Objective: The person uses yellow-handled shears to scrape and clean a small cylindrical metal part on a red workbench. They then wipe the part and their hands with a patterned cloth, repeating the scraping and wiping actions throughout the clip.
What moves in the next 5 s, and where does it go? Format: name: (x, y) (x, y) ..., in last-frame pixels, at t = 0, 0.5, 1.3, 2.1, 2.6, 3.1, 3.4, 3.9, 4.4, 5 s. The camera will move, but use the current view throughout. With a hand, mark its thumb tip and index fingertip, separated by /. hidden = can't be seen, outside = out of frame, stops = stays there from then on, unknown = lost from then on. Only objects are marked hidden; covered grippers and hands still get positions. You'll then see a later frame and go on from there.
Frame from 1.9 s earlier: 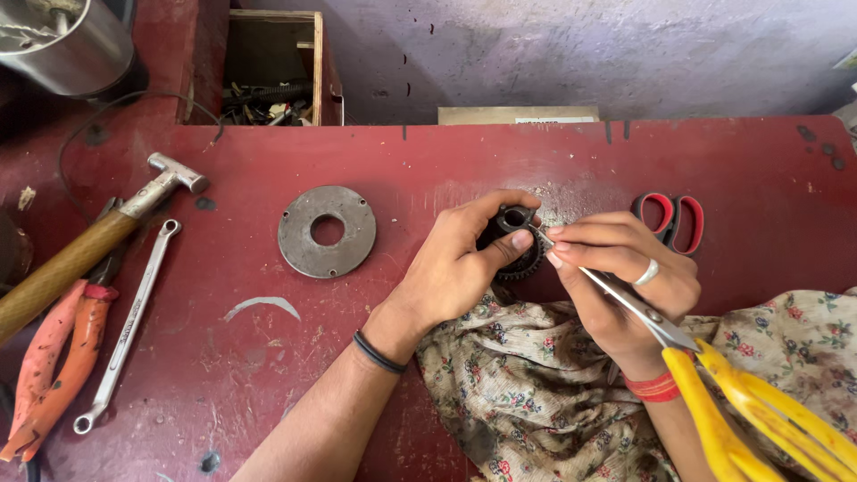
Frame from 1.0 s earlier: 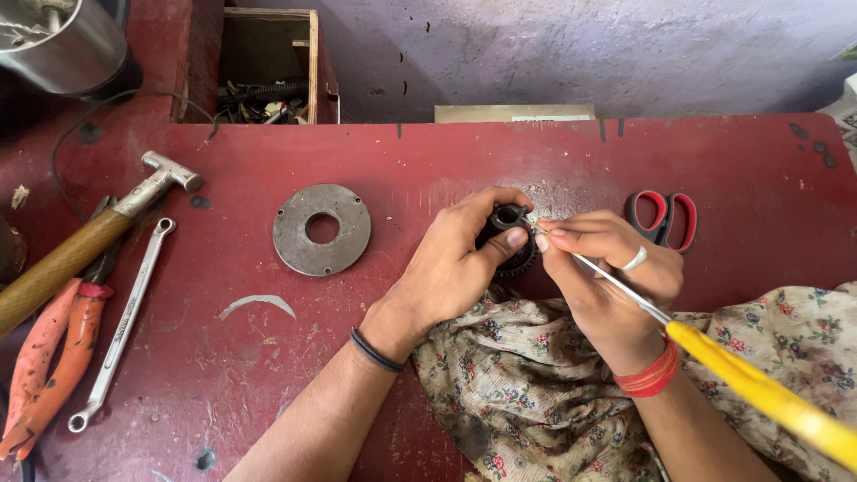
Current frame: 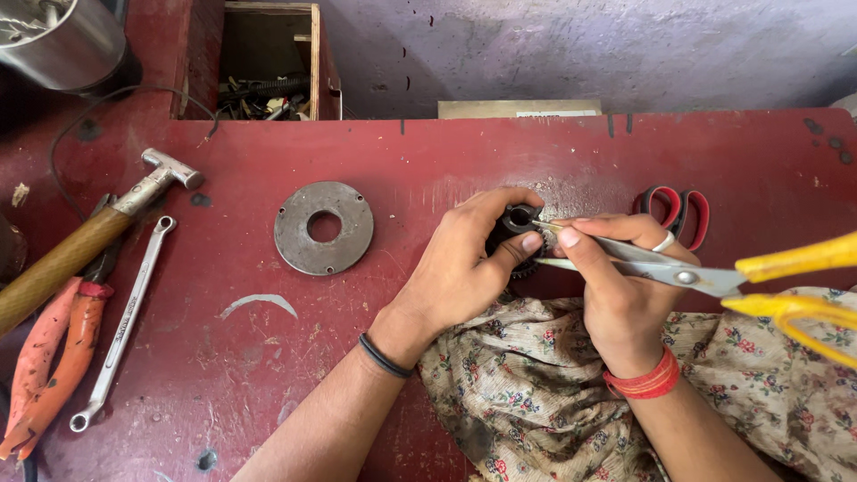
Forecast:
yellow-handled shears: (720, 284) (713, 289) (704, 234) (699, 274) (689, 239) (686, 253) (683, 255) (692, 258) (702, 245) (706, 255)
dark cylindrical metal gear part: (517, 233) (521, 233) (503, 224) (506, 224) (508, 224) (504, 220) (501, 219) (502, 219) (505, 233) (503, 222)
left hand: (536, 240)/(535, 198) (539, 249)/(538, 203) (506, 241)/(513, 171) (520, 244)/(531, 180) (528, 235)/(526, 188) (521, 232)/(524, 187) (518, 228)/(520, 187) (518, 229)/(517, 186) (549, 282)/(546, 198) (499, 240)/(522, 165)
right hand: (576, 231)/(583, 227) (568, 233)/(575, 236) (569, 264)/(579, 267) (565, 228)/(566, 212) (572, 215)/(568, 217) (570, 217)/(568, 212) (565, 220)/(560, 213) (580, 217)/(572, 213) (619, 206)/(602, 226) (569, 228)/(581, 205)

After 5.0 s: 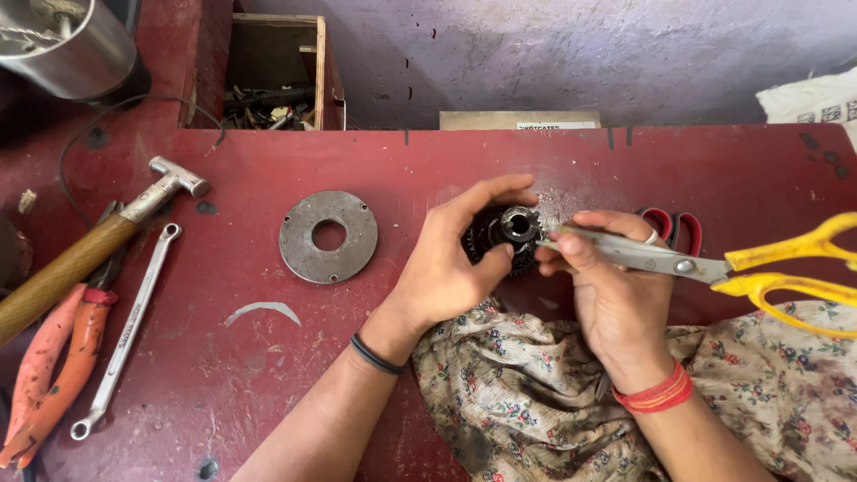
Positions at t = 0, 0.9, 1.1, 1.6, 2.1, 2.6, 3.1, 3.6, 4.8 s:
yellow-handled shears: (710, 270) (682, 251) (682, 260) (684, 253) (681, 263) (679, 275) (678, 269) (678, 278) (693, 273)
left hand: (504, 251)/(528, 178) (518, 230)/(520, 180) (521, 241)/(527, 188) (529, 242)/(523, 201) stops
right hand: (574, 241)/(585, 218) (567, 229)/(550, 213) (563, 230)/(551, 213) (566, 225)/(554, 218) (567, 228)/(556, 230) (565, 235)/(560, 255) (571, 229)/(564, 248) (567, 237)/(556, 248) (577, 236)/(574, 251)

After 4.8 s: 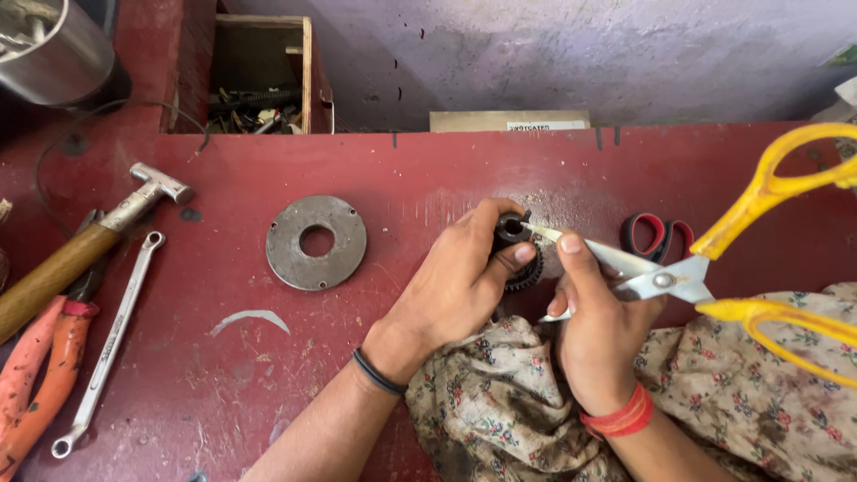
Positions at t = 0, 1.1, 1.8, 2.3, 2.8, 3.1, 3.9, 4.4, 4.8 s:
yellow-handled shears: (688, 278) (691, 278) (692, 268) (689, 257) (686, 256) (677, 257) (671, 268) (665, 280) (681, 258)
dark cylindrical metal gear part: (516, 242) (512, 240) (515, 242) (502, 232) (502, 238) (508, 240) (508, 235) stops
right hand: (572, 242)/(569, 257) (571, 244)/(567, 260) (575, 244)/(571, 260) (587, 236)/(572, 230) (595, 234)/(582, 223) (583, 235)/(571, 225) (572, 238)/(565, 226) (569, 248)/(559, 238) (573, 233)/(567, 224)

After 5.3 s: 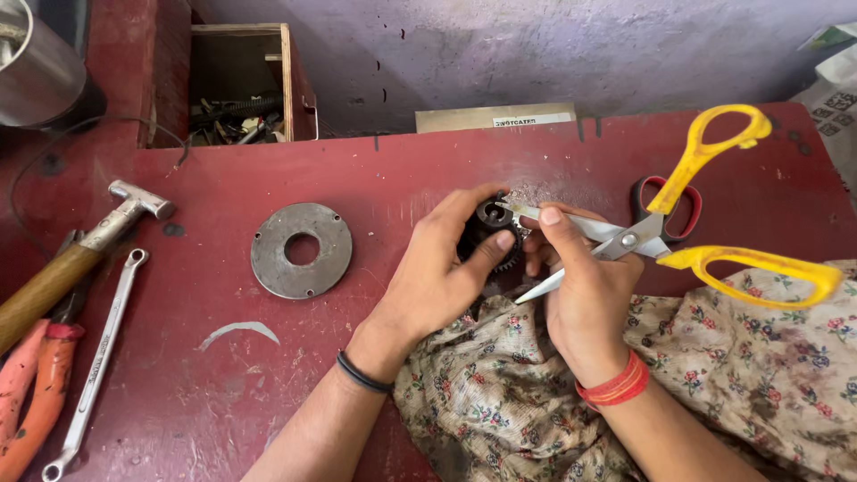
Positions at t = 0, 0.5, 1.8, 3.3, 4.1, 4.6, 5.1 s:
yellow-handled shears: (652, 237) (646, 253) (643, 280) (701, 239) stops
dark cylindrical metal gear part: (491, 230) (491, 233) (483, 234) (531, 277) stops
floral patterned cloth: (565, 395) (565, 395) (565, 395) (565, 395) (753, 422) (731, 396) (732, 395)
left hand: (509, 238)/(502, 192) (505, 237)/(496, 195) (514, 240)/(496, 183) (373, 180)/(432, 144) (389, 274)/(538, 261) (439, 257)/(591, 263) (451, 272)/(592, 257)
right hand: (551, 219)/(549, 211) (550, 227)/(545, 218) (550, 239)/(543, 232) (542, 372)/(554, 325) (534, 299)/(551, 272) (660, 253)/(632, 255) (650, 247)/(610, 248)

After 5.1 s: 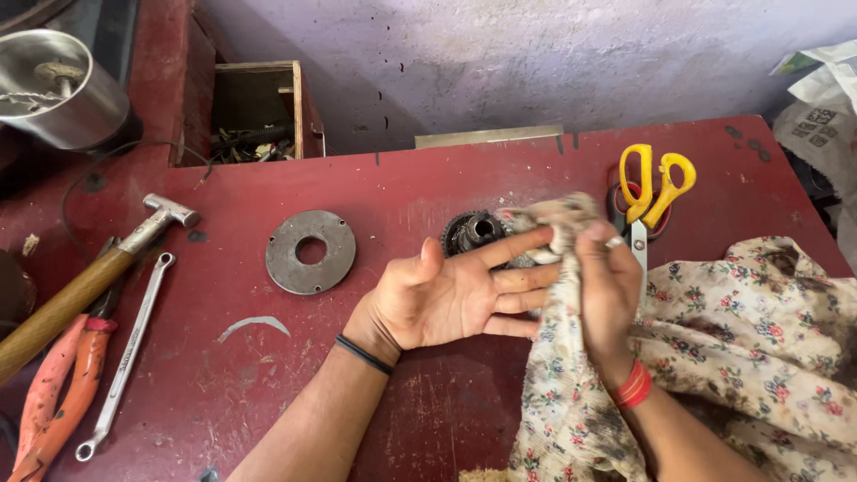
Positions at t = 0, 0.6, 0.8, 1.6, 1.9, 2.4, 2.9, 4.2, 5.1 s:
dark cylindrical metal gear part: (475, 233) (475, 233) (475, 233) (475, 233) (475, 233) (475, 233) (482, 298) (409, 375) (426, 364)
floral patterned cloth: (676, 351) (672, 348) (677, 345) (686, 356) (684, 354) (680, 364) (726, 426) outside (755, 409)
left hand: (424, 243)/(554, 238) (503, 339)/(553, 289) (515, 353)/(563, 285) (519, 293)/(534, 292) (521, 300)/(539, 295) (477, 320)/(483, 307) (495, 309)/(439, 225) (441, 378)/(430, 263) (449, 398)/(454, 285)
right hand: (607, 230)/(575, 233) (565, 232)/(560, 283) (583, 226)/(572, 278) (515, 282)/(522, 269) (542, 272)/(538, 268) (594, 249)/(603, 237) (568, 251)/(577, 251) (471, 342)/(483, 291) (534, 235)/(544, 282)

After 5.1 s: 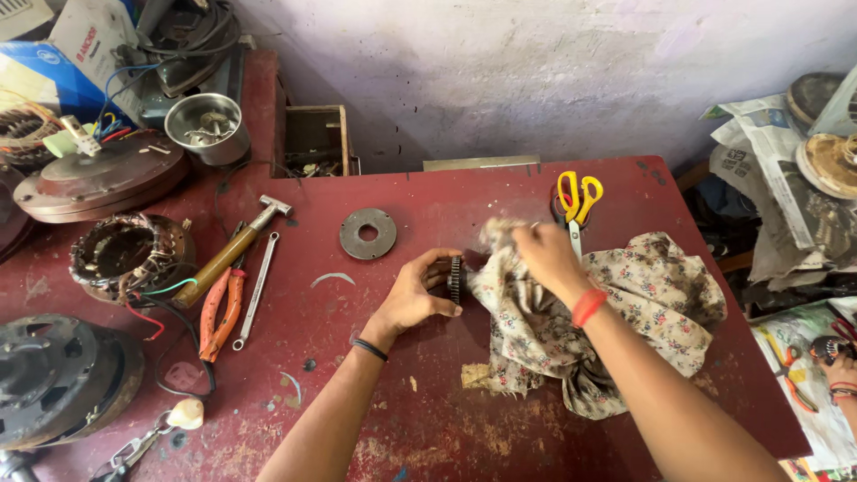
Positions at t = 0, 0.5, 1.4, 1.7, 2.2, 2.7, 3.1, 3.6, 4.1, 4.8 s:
dark cylindrical metal gear part: (450, 280) (455, 280) (461, 280) (459, 275) (458, 278) (428, 277) (441, 267) stops
floral patterned cloth: (609, 315) (606, 313) (608, 313) (604, 314) (605, 312) (633, 310) (632, 313) (618, 310) (606, 318) (603, 325)
left hand: (457, 315)/(461, 257) (460, 308)/(462, 250) (468, 312)/(467, 253) (465, 312)/(465, 254) (462, 313)/(459, 258) (440, 308)/(419, 260) (465, 285)/(437, 234) (462, 273)/(516, 287) (481, 281)/(524, 283) (454, 277)/(500, 277)
right hand: (507, 232)/(513, 260) (476, 284)/(481, 283) (484, 273)/(490, 282) (486, 257)/(491, 273) (479, 266)/(483, 279) (565, 272)/(577, 264) (554, 287)/(569, 262) (518, 310)/(524, 291) (555, 276)/(542, 296) (551, 271)/(548, 270)

